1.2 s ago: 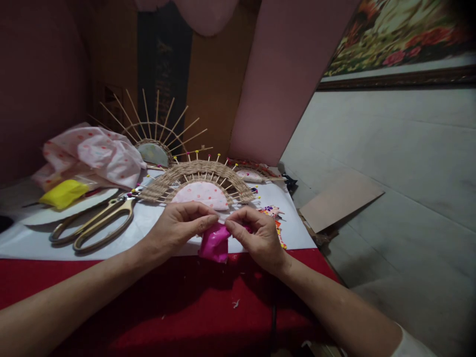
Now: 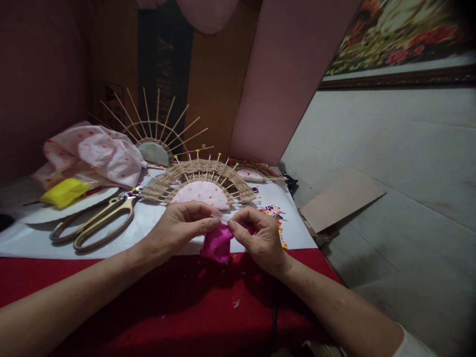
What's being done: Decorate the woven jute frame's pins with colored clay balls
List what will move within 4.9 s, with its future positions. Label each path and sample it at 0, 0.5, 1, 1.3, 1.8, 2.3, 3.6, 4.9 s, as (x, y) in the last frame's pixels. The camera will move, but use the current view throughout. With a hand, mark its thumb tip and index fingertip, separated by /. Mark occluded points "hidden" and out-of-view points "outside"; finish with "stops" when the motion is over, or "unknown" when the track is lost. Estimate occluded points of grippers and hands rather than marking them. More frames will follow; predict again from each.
left hand: (221, 221)/(221, 222) (222, 225)/(221, 225) (225, 228)/(223, 228) (224, 228)/(222, 230) (222, 222)/(219, 223) (223, 226)/(223, 228) (226, 225)/(232, 228) (226, 222)/(226, 226)

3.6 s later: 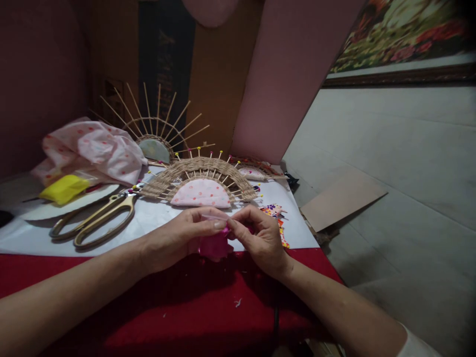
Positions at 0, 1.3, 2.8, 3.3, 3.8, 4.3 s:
left hand: (228, 224)/(234, 226) (228, 221)/(228, 224) (226, 221)/(220, 227) stops
right hand: (230, 222)/(231, 228) (225, 227)/(229, 232) stops

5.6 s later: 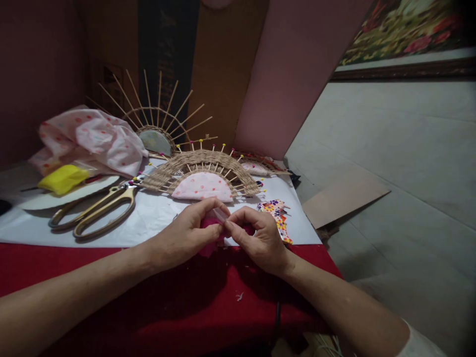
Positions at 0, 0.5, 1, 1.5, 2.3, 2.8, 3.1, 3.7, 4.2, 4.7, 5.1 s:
small plastic bag of magenta clay: (209, 240) (209, 241) (209, 240) (208, 241) (207, 235) (209, 233) (210, 233) (209, 231) (221, 232) (223, 239) (224, 233)
left hand: (233, 225)/(232, 222) (229, 226)/(231, 222) (229, 225)/(230, 222) (226, 227)/(228, 225) (228, 218)/(225, 221) (228, 216)/(224, 219) (228, 216)/(225, 219) (228, 212)/(225, 216) (228, 220)/(222, 216) (229, 217)/(226, 223) (231, 219)/(227, 213)
right hand: (228, 225)/(227, 231) (227, 225)/(226, 230) (226, 227)/(225, 229) (226, 228)/(223, 232) (228, 221)/(228, 223) (227, 220)/(230, 224) (227, 220)/(231, 224) (229, 217)/(231, 220) (232, 215)/(234, 219) (232, 218)/(235, 224) (233, 214)/(237, 221)

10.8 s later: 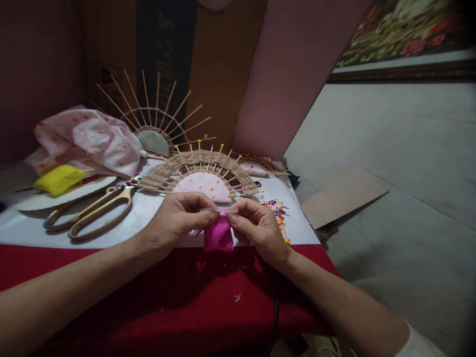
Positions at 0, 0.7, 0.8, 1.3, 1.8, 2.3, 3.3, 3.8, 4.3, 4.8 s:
small plastic bag of magenta clay: (219, 233) (219, 240) (219, 241) (217, 241) (217, 243) (217, 245) (222, 235) (217, 235) (197, 253) (194, 257)
small piece of magenta clay: hidden hidden hidden (244, 223) (245, 224) (246, 225) hidden hidden (240, 206) (225, 223)
left hand: (222, 215)/(216, 219) (227, 219)/(222, 220) (228, 219)/(222, 221) (229, 221)/(222, 219) (225, 222)/(224, 222) (226, 223)/(222, 225) (223, 214)/(221, 220) (222, 212)/(215, 216) (216, 215)/(216, 218) (227, 220)/(232, 215)
right hand: (229, 215)/(231, 217) (226, 218)/(230, 220) (226, 218)/(229, 219) (225, 222)/(228, 223) (225, 220)/(229, 223) (225, 222)/(230, 227) (229, 214)/(233, 219) (237, 204)/(238, 211) (230, 210)/(236, 193) (226, 228)/(223, 197)

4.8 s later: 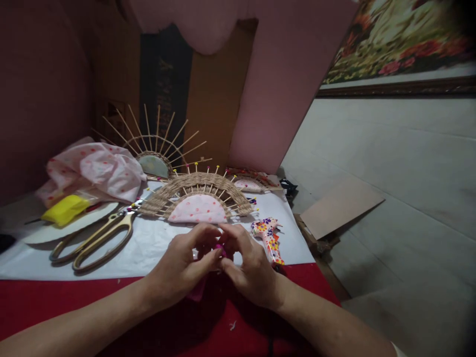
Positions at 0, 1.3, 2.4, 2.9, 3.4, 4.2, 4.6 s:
small piece of magenta clay: (220, 250) (215, 238) (237, 222) (224, 225) (223, 227) (222, 229) (223, 231)
left hand: (222, 247)/(227, 241) (223, 238)/(219, 243) (219, 214)/(209, 227) (219, 218)/(218, 226) (228, 226)/(214, 245) (223, 225)/(216, 244) (222, 226)/(216, 240)
right hand: (222, 254)/(218, 226) (224, 242)/(220, 240) (233, 218)/(233, 222) (223, 230)/(222, 228) (218, 245)/(215, 232) (225, 235)/(222, 231) (224, 234)/(220, 233)

